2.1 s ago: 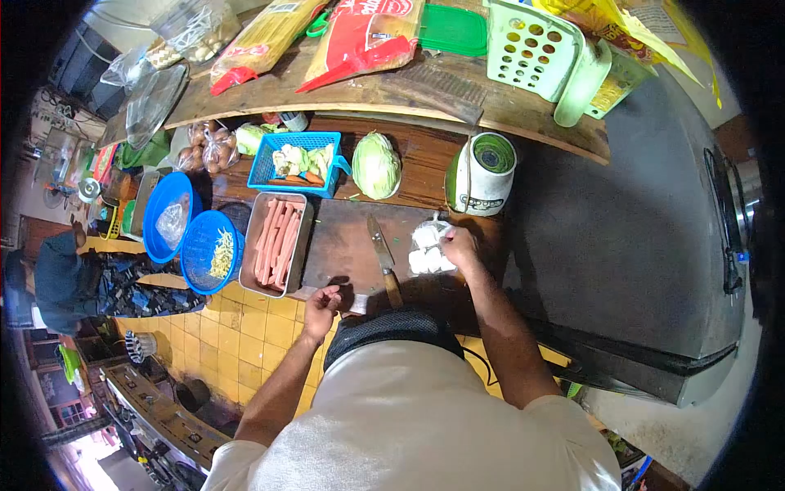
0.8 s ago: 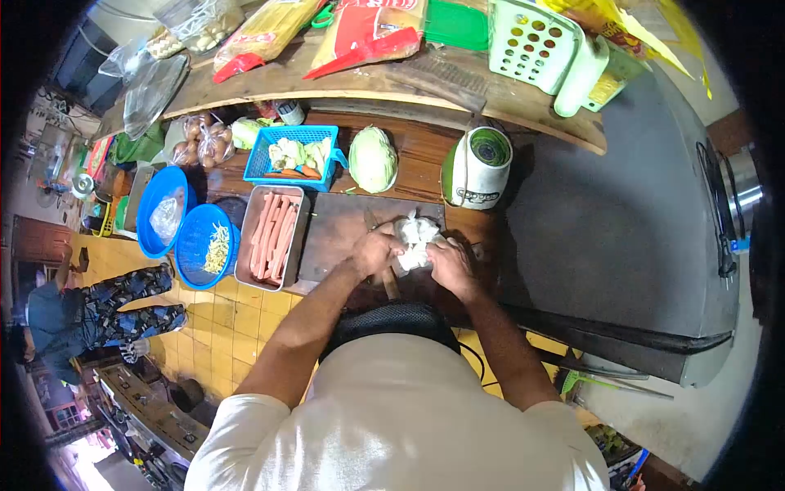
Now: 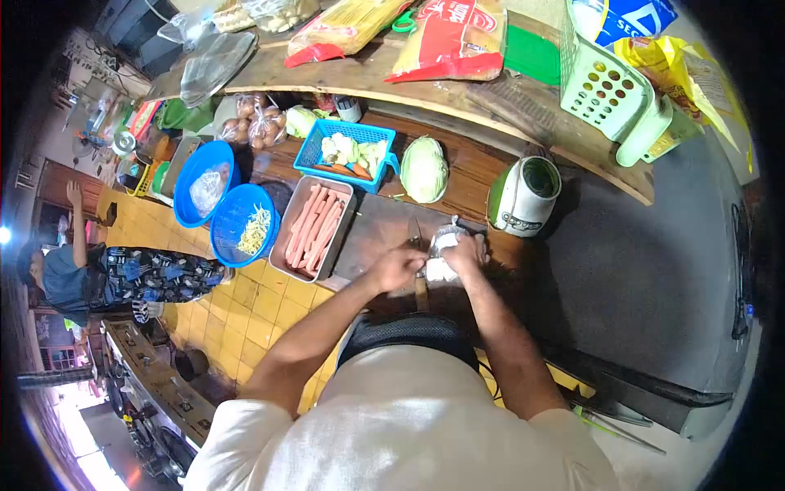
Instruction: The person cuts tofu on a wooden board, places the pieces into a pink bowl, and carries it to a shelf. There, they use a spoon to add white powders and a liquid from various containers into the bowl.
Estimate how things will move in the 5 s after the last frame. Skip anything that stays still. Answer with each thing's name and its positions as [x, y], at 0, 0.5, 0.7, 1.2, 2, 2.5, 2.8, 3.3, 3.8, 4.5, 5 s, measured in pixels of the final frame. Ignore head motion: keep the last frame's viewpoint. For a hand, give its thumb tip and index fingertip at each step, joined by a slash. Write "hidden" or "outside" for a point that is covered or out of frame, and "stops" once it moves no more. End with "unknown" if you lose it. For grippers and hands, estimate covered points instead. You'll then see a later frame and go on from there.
left hand: [420, 264]/[424, 258] [327, 309]/[330, 308] [296, 339]/[300, 340] [252, 329]/[255, 328] [296, 337]/[298, 336] [352, 293]/[354, 280] [380, 264]/[373, 231] [392, 260]/[394, 247] [388, 256]/[385, 250] stops
right hand: [444, 252]/[456, 239] [441, 245]/[452, 232] [440, 243]/[448, 233] [437, 252]/[449, 235] [469, 241]/[472, 236] [377, 263]/[383, 245] [409, 286]/[417, 262] [420, 293]/[431, 280] [412, 305]/[416, 288] stops

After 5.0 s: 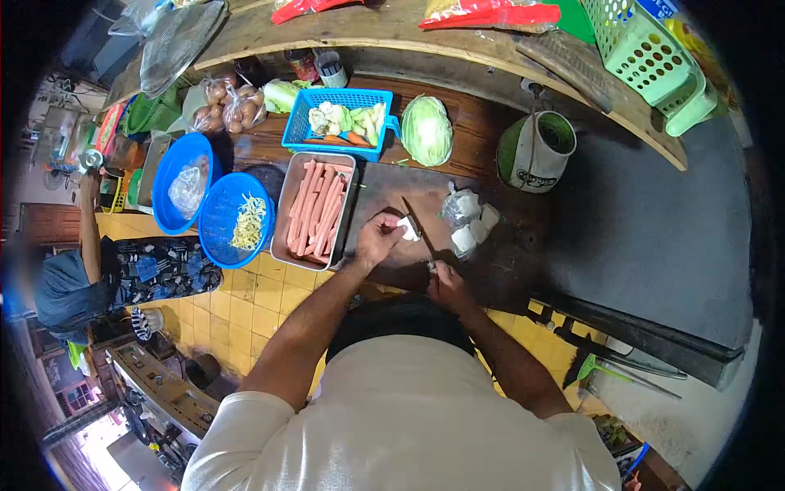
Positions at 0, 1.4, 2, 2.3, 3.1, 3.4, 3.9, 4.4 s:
kitchen knife with wooden handle: [423, 239] [426, 248] [423, 246] [422, 249] [426, 254] [462, 276] [513, 273] [515, 263]
left hand: [405, 228]/[401, 224] [396, 217]/[420, 202] [399, 221]/[411, 210] [396, 224]/[412, 218] [401, 228]/[419, 222] [412, 225]/[423, 210] [479, 219]/[469, 206] [465, 207]/[477, 198]
right hand: [433, 281]/[437, 261] [438, 288]/[437, 276] [432, 280]/[435, 270] [434, 281]/[437, 269] [448, 303]/[452, 284] [482, 323]/[485, 305] [508, 310]/[517, 299] [511, 300]/[520, 288]

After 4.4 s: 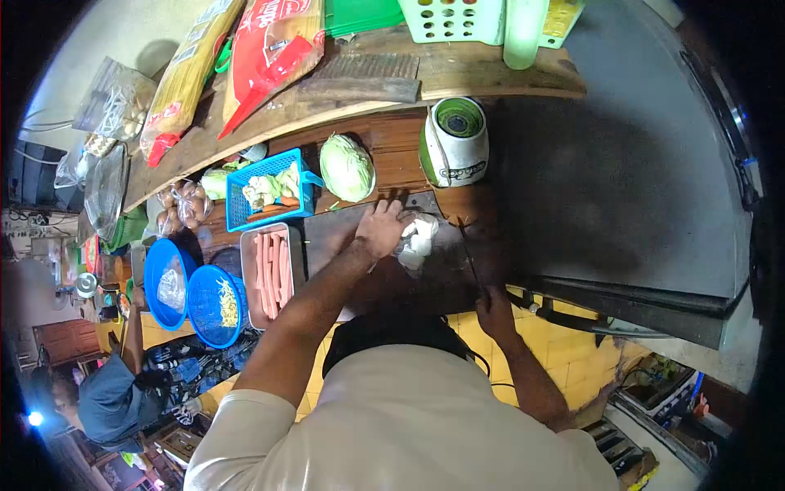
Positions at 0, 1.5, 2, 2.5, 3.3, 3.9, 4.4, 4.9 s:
kitchen knife with wooden handle: [471, 261] [450, 274] [377, 286] [365, 280] [368, 283] [372, 281] stops
white tofu block: hidden [366, 222] [331, 275] [341, 278] [352, 274] stops
left hand: [396, 230]/[406, 216] [375, 233]/[367, 212] [334, 285]/[325, 267] [344, 284]/[337, 277] [348, 275]/[342, 269] stops
right hand: [480, 299]/[486, 283] [460, 315]/[465, 297] [396, 315]/[396, 300] [379, 313]/[382, 298] [385, 316]/[389, 297] [384, 311]/[388, 295] [403, 316]/[405, 321] [388, 317]/[392, 301]

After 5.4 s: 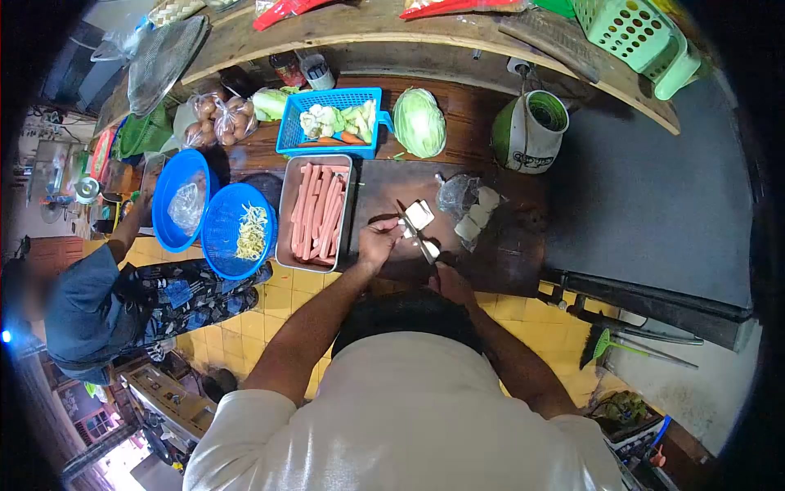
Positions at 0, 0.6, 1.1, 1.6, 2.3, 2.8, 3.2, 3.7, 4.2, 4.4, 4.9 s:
kitchen knife with wooden handle: [423, 247] [424, 248] [424, 249] [429, 250] [444, 248] [467, 251] [484, 242] [489, 235] stops
white tofu slice: [430, 249] [430, 249] [430, 249] [430, 249] [430, 249] [430, 249] [430, 249] [430, 249] [444, 245] [441, 254] [411, 191]
left hand: [403, 228]/[401, 221] [402, 225]/[399, 220] [410, 229]/[396, 207] [392, 223]/[379, 206] [413, 248]/[408, 223] [403, 223]/[397, 219] [389, 220]/[390, 195] [409, 216]/[414, 203] [439, 254]/[447, 228] [436, 256]/[447, 236] [414, 195]/[411, 189]
right hand: [429, 279]/[435, 260] [431, 277]/[438, 263] [434, 281]/[442, 262] [446, 284]/[448, 263] [472, 269]/[466, 256] [492, 293]/[495, 269] [498, 287]/[505, 263] [501, 281]/[509, 259] [502, 286]/[511, 263] stops

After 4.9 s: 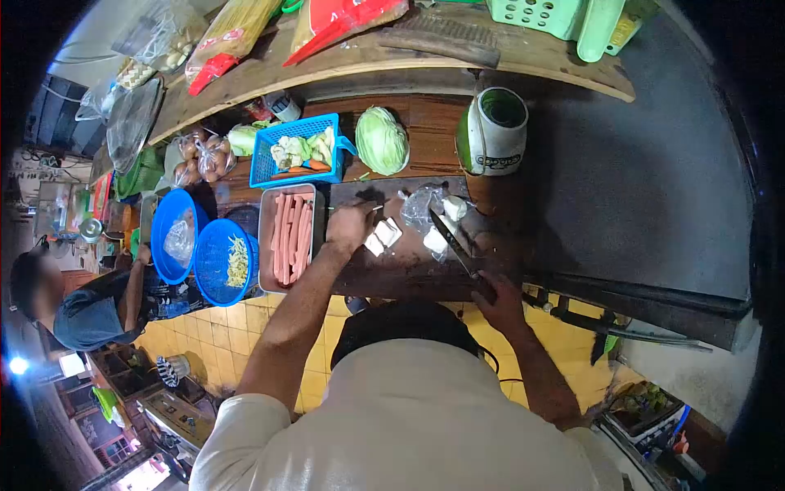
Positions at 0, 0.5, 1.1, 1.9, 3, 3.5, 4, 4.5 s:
kitchen knife with wooden handle: [456, 247] [491, 243] [487, 245] [486, 257] [468, 264] [394, 265] [383, 257] [379, 255]
white tofu block: hidden hidden hidden hidden [409, 211] [341, 249] [351, 246] [361, 246]
left hand: [375, 214]/[372, 209] [433, 219]/[428, 218] [445, 241]/[438, 213] [447, 241]/[439, 221] [418, 211]/[415, 206] [349, 254]/[339, 238] [359, 247]/[350, 236] [361, 252]/[361, 242]
right hand: [474, 296]/[482, 273] [494, 290]/[504, 272] [488, 289]/[499, 268] [487, 294]/[498, 274] [474, 300]/[480, 279] [417, 299]/[417, 284] [395, 282]/[398, 271] [395, 286]/[397, 270]

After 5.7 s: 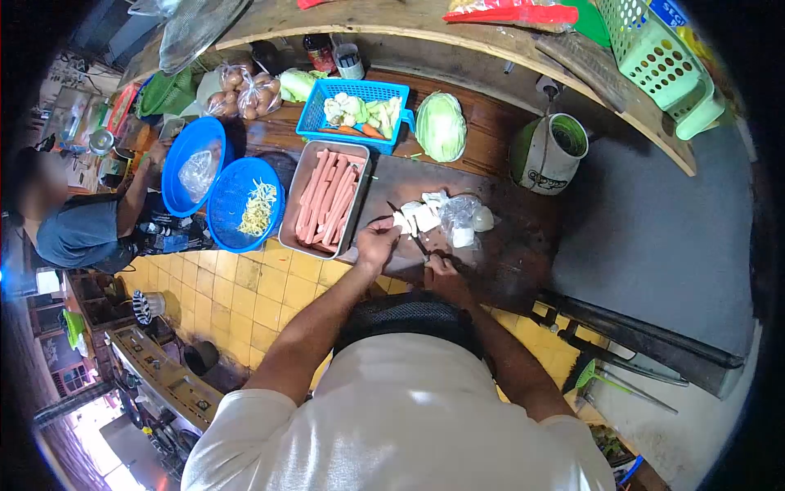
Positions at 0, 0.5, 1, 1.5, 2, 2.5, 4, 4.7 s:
kitchen knife with wooden handle: [417, 242] [424, 244] [475, 242] [510, 267] [510, 264] [511, 261] [516, 260] [508, 255]
clear plastic bag of tofu: [464, 217] [464, 217] [464, 217] [471, 219] [478, 227] [479, 228] [486, 226] [470, 197]
left hand: [399, 227]/[399, 222] [398, 231]/[393, 212] [401, 229]/[397, 208] [457, 236]/[455, 231] [470, 249]/[477, 233] [468, 246]/[472, 229] [490, 240]/[492, 220] [474, 221]/[480, 199]
right hand: [426, 268]/[433, 259] [449, 286]/[450, 275] [483, 277]/[487, 264] [510, 297]/[515, 286] [508, 293]/[513, 284] [509, 290]/[513, 281] [514, 283]/[514, 275] [510, 284]/[508, 276]

